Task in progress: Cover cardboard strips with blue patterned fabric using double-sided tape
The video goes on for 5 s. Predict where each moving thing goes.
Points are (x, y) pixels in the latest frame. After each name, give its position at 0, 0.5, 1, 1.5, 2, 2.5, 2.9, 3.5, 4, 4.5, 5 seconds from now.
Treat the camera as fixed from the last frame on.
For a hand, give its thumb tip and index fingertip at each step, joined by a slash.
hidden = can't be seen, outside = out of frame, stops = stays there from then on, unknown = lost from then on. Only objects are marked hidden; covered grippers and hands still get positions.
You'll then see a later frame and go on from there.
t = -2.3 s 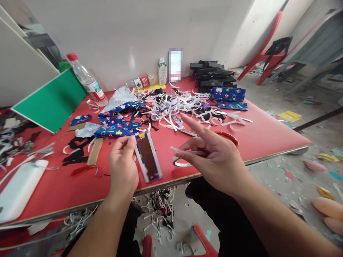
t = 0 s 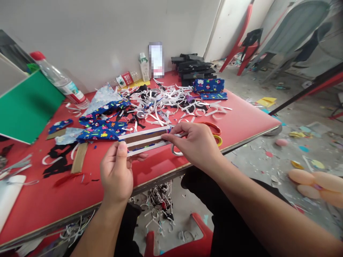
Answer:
cardboard strip edged with blue patterned fabric: (145, 141) (139, 144) (142, 145) (154, 185) (151, 193) (146, 189) (146, 189) (140, 174) (135, 167) (152, 164) (149, 171)
roll of white double-sided tape: (182, 146) (178, 148) (181, 148) (174, 156) (173, 152) (173, 148) (168, 139) (167, 131) stops
left hand: (127, 141)/(133, 143) (135, 141)/(132, 142) (139, 145)/(136, 145) (164, 167)/(167, 176) (163, 162)/(162, 171) (151, 157)/(156, 168) (152, 152)/(155, 166) (120, 142)/(136, 148) (123, 141)/(132, 146) (170, 179)/(150, 146) (160, 179)/(141, 149)
right hand: (162, 135)/(171, 140) (163, 138)/(164, 137) (166, 137)/(173, 130) (163, 163)/(159, 162) (162, 159)/(165, 163) (175, 132)/(171, 109) (158, 140)/(155, 136) (139, 170)/(145, 171) (145, 161)/(150, 163) (163, 146)/(154, 138) (158, 187)/(146, 162)

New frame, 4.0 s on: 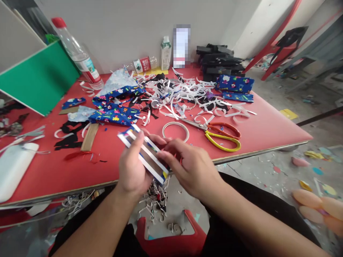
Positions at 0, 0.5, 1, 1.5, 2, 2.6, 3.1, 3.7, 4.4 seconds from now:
cardboard strip edged with blue patterned fabric: (147, 154) (161, 155) (156, 161) (164, 173) (179, 182) (182, 193) (183, 188) (181, 205) (176, 202)
left hand: (140, 125)/(147, 132) (176, 173)/(161, 137) (166, 172)/(151, 138) (158, 174)/(168, 156) (181, 173)/(183, 182) (185, 173)/(193, 176) (172, 161)/(166, 185) (176, 162)/(164, 186) (179, 168)/(166, 187)
right hand: (158, 150)/(161, 154) (177, 139)/(168, 129) (164, 179)/(156, 152) (174, 175)/(165, 169) (181, 169)/(178, 160) (182, 167)/(178, 164) (179, 166)/(179, 161) (179, 173)/(182, 171) (179, 173)/(183, 173)

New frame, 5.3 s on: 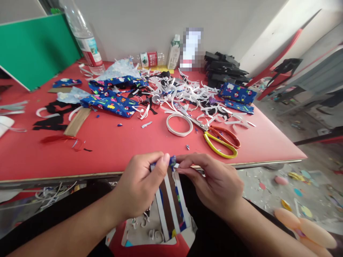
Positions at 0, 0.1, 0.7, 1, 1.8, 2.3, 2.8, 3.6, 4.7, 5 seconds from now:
cardboard strip edged with blue patterned fabric: (169, 200) (167, 182) (147, 129) (193, 146) (174, 157) (178, 160) (178, 161) (179, 164) (172, 200) (170, 197)
left hand: (167, 152)/(152, 176) (152, 137)/(143, 161) (117, 119)/(132, 123) (172, 169)/(175, 166) (169, 151)/(179, 152) (173, 154)/(181, 155) (174, 156)/(180, 155) (174, 158)/(184, 156) (168, 157)/(169, 174) (169, 158)/(168, 177)
right hand: (180, 164)/(181, 170) (190, 159)/(190, 165) (175, 164)/(172, 158) (209, 133)/(197, 133) (173, 156)/(166, 155) (172, 157)/(172, 158) (173, 157)/(170, 158) (175, 159)/(175, 163) (172, 168)/(164, 169) (172, 168)/(170, 172)

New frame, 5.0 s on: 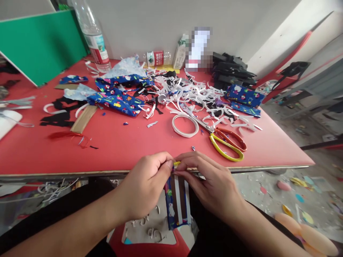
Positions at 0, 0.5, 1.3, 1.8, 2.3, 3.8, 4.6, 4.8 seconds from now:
cardboard strip edged with blue patterned fabric: (177, 198) (177, 199) (152, 140) (189, 178) (188, 184) (186, 186) (187, 182) (187, 181)
left hand: (177, 159)/(174, 177) (176, 158)/(175, 175) (134, 120)/(136, 124) (175, 148)/(179, 162) (181, 156)/(184, 172) (180, 159)/(180, 176) (180, 163)/(188, 171) (177, 155)/(180, 166)
right hand: (179, 168)/(177, 173) (179, 169)/(174, 169) (205, 194)/(208, 202) (184, 160)/(182, 151) (186, 162)/(181, 162) (185, 164)/(182, 167) (188, 164)/(186, 169) (194, 166)/(191, 173)

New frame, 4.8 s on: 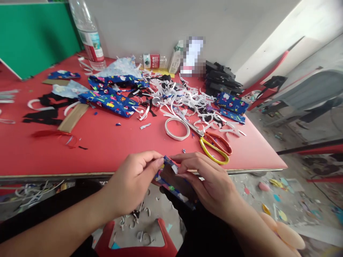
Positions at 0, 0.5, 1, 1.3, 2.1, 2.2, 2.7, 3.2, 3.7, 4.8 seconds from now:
cardboard strip edged with blue patterned fabric: (176, 183) (130, 135) (147, 156) (139, 148) (146, 149) (147, 148) (147, 148) (147, 148) (141, 148) (134, 148)
left hand: (167, 157)/(171, 168) (109, 127)/(107, 125) (128, 137)/(130, 137) (132, 160)/(132, 132) (128, 165)/(128, 142) (127, 162)/(128, 139) (60, 133)/(72, 133) (63, 131)/(67, 135) (120, 148)/(126, 151) (116, 153)/(126, 151)
right hand: (183, 168)/(180, 175) (269, 129)/(261, 128) (158, 167)/(161, 139) (150, 162)/(146, 140) (176, 135)/(169, 134) (178, 134)/(171, 134) (174, 130)/(171, 128) (162, 132)/(160, 123) (134, 149)/(125, 147) (138, 152)/(132, 151)

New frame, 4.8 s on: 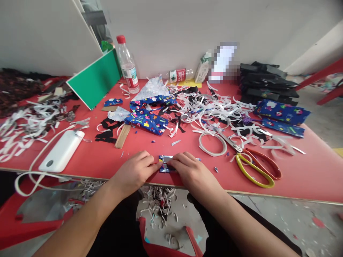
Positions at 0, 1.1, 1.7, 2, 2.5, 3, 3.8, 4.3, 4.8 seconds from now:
cardboard strip edged with blue patterned fabric: (169, 164) (184, 170) (184, 170) (184, 170) (184, 170) hidden hidden hidden hidden
piece of blue patterned fabric: (147, 122) (153, 120) (198, 128) (238, 197) (199, 149) (194, 147) (179, 152) stops
left hand: (156, 168)/(162, 165) (152, 124)/(153, 124) (210, 122)/(195, 125) (221, 158)/(206, 125) (193, 137)/(189, 117) (189, 127)/(179, 113) (169, 151)/(172, 139) (168, 154)/(173, 144) (168, 153)/(166, 144)
right hand: (173, 167)/(167, 165) (189, 163)/(178, 160) (211, 158)/(219, 149) (276, 148)/(279, 147) (240, 143)/(225, 130) (221, 149)/(215, 132) (188, 156)/(187, 142) (187, 157)/(187, 144) (186, 157)/(186, 145)

